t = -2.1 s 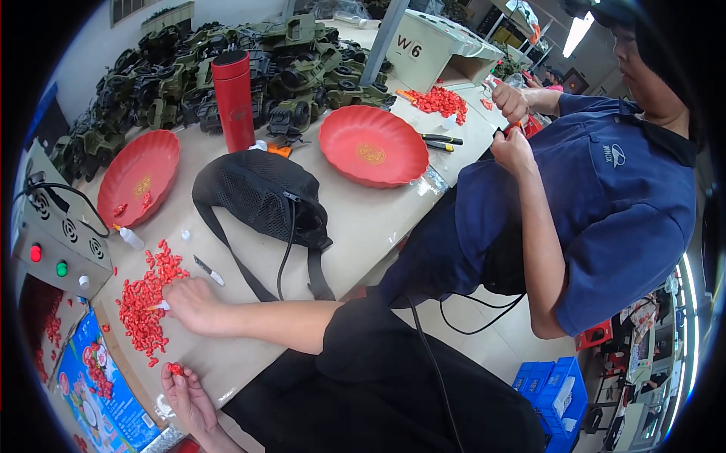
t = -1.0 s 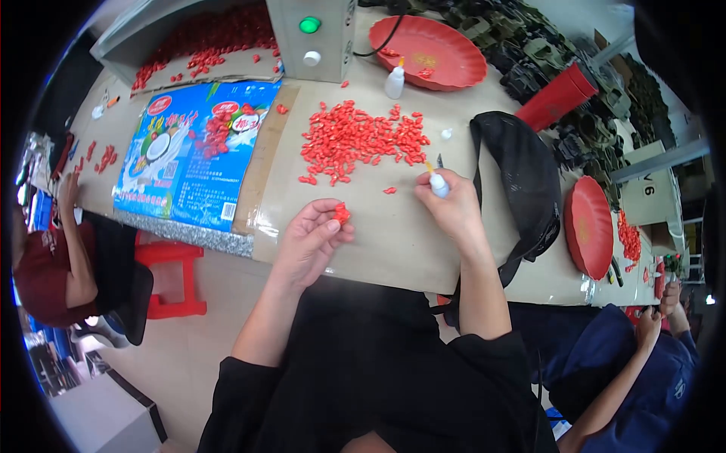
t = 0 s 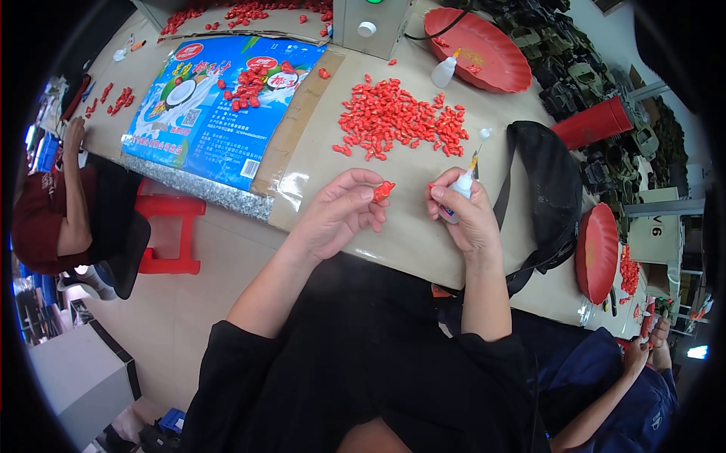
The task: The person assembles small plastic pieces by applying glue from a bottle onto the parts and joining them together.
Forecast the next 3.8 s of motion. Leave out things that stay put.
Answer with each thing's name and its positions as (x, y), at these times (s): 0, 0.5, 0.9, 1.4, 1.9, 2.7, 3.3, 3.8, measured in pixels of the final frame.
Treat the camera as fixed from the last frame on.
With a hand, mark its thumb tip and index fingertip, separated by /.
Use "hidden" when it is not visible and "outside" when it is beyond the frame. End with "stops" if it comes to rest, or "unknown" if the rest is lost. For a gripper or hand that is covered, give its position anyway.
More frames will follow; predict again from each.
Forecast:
white glue bottle with yellow nozzle: (458, 191) (465, 195) (454, 191) (459, 195) (459, 198) (457, 208) (448, 222) (446, 225)
red plastic figure body: (382, 191) (397, 192) (395, 195) (393, 197) (396, 197) (397, 203) (396, 211) (396, 212)
small red plastic piece: (431, 189) (438, 190) (426, 188) (441, 183) (436, 192) (420, 201) (408, 215) (408, 217)
left hand: (368, 191)/(381, 183) (383, 190)/(398, 184) (380, 197)/(394, 186) (378, 198)/(395, 190) (381, 199)/(398, 191) (384, 203)/(397, 196) (386, 208)/(400, 205) (388, 212)/(401, 206)
right hand: (438, 189)/(439, 188) (447, 191)/(445, 185) (429, 191)/(430, 188) (449, 180)/(443, 174) (449, 188)/(445, 189) (427, 205)/(425, 200) (414, 221)/(416, 218) (416, 223)/(417, 219)

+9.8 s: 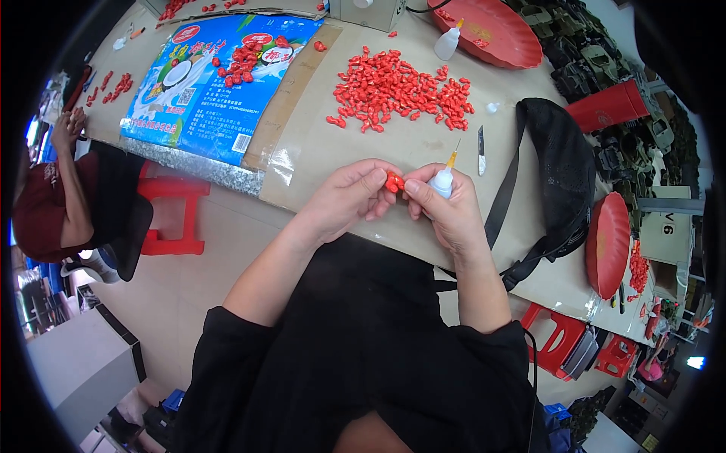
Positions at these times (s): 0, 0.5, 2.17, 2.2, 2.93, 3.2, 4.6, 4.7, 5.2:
red plastic figure body: (392, 182) (392, 182) (390, 179) (389, 179) (388, 185) (387, 186) (388, 174) (389, 173) (388, 166)
small red plastic piece: (400, 185) (400, 184) (403, 185) (403, 186) (400, 192) (399, 193) (402, 174) (403, 174) (395, 161)
left hand: (382, 172)/(403, 179) (381, 170)/(403, 179) (389, 183)/(397, 173) (390, 184)/(398, 173) (394, 197)/(394, 182) unknown
right hand: (411, 183)/(409, 186) (410, 185)/(409, 185) (412, 185)/(412, 182) (412, 186)/(412, 184) (405, 191)/(408, 190) (405, 192)/(408, 190) (409, 178)/(410, 171) (410, 177)/(410, 170) (416, 177)/(415, 167)

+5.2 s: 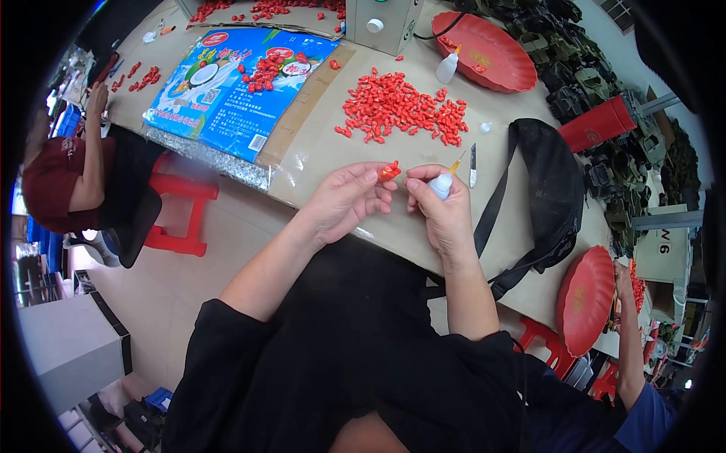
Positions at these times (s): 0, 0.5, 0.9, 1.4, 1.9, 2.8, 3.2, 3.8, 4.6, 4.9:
white glue bottle with yellow nozzle: (440, 186) (458, 180) (461, 176) (463, 176) (455, 171) (440, 178) (440, 179) (439, 182) (476, 167) (462, 178)
red plastic figure body: (388, 172) (422, 133) (455, 97) (482, 68) stops
round red plastic piece: (335, 65) (335, 65) (335, 65) (335, 65) (335, 65) (335, 65) (332, 41) hidden hidden hidden
left hand: (375, 174)/(394, 170) (417, 137)/(424, 130) (484, 79)/(486, 77) (362, 80)/(372, 71) (286, 92)/(277, 87) (333, 64)/(333, 57) (338, 50)/(341, 44) (315, 68)/(311, 60) (376, 177)/(390, 158) (386, 177)/(396, 159)
right hand: (413, 183)/(413, 175) (434, 174)/(439, 167) (446, 178)/(456, 164) (453, 174)/(464, 162) (462, 166)/(464, 152) (442, 176)/(447, 159) (442, 177)/(444, 162) (436, 185)/(442, 165) (486, 173)/(478, 157) (469, 178)/(465, 164)

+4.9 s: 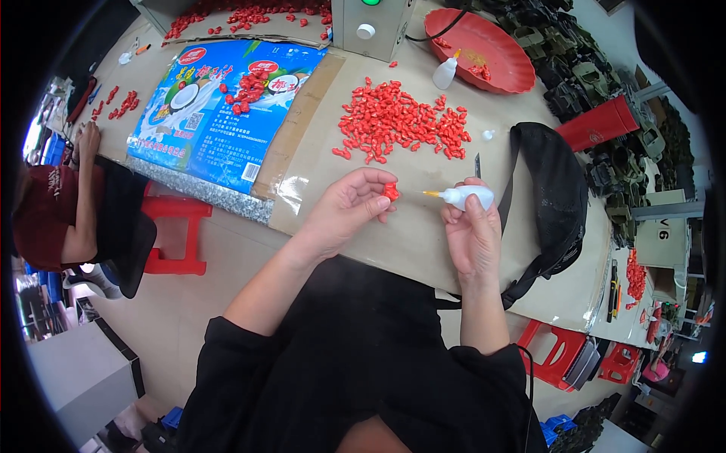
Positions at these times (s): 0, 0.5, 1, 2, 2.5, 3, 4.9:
white glue bottle with yellow nozzle: (468, 197) (466, 203) (463, 209) (459, 211) (460, 214) hidden hidden
right hand: (475, 198)/(470, 182) (466, 205)/(467, 189) (465, 211)/(467, 195) (455, 216)/(463, 199) (455, 220)/(465, 202) unknown

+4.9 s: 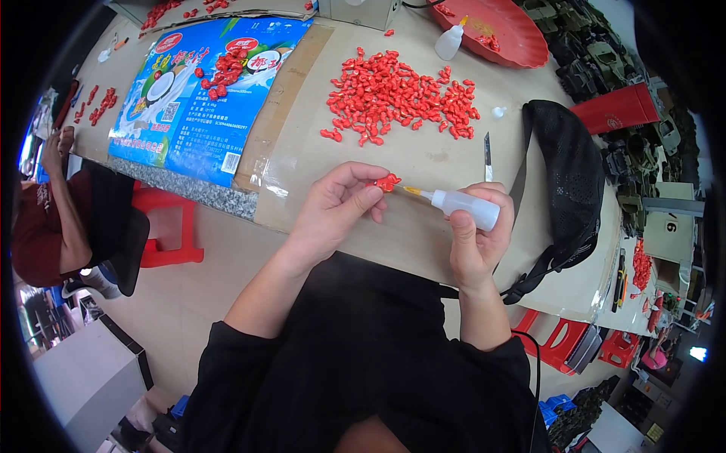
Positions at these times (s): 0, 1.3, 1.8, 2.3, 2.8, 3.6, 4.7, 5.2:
white glue bottle with yellow nozzle: hidden (466, 211) (466, 212) (466, 213) (466, 213) (466, 214) (468, 192) (467, 199)
left hand: (379, 191)/(388, 176) (380, 193)/(386, 176) (381, 192)/(387, 175) (381, 192)/(388, 176) (381, 194)/(387, 177) (382, 194)/(389, 177) (373, 188)/(379, 163) (377, 189)/(374, 166)

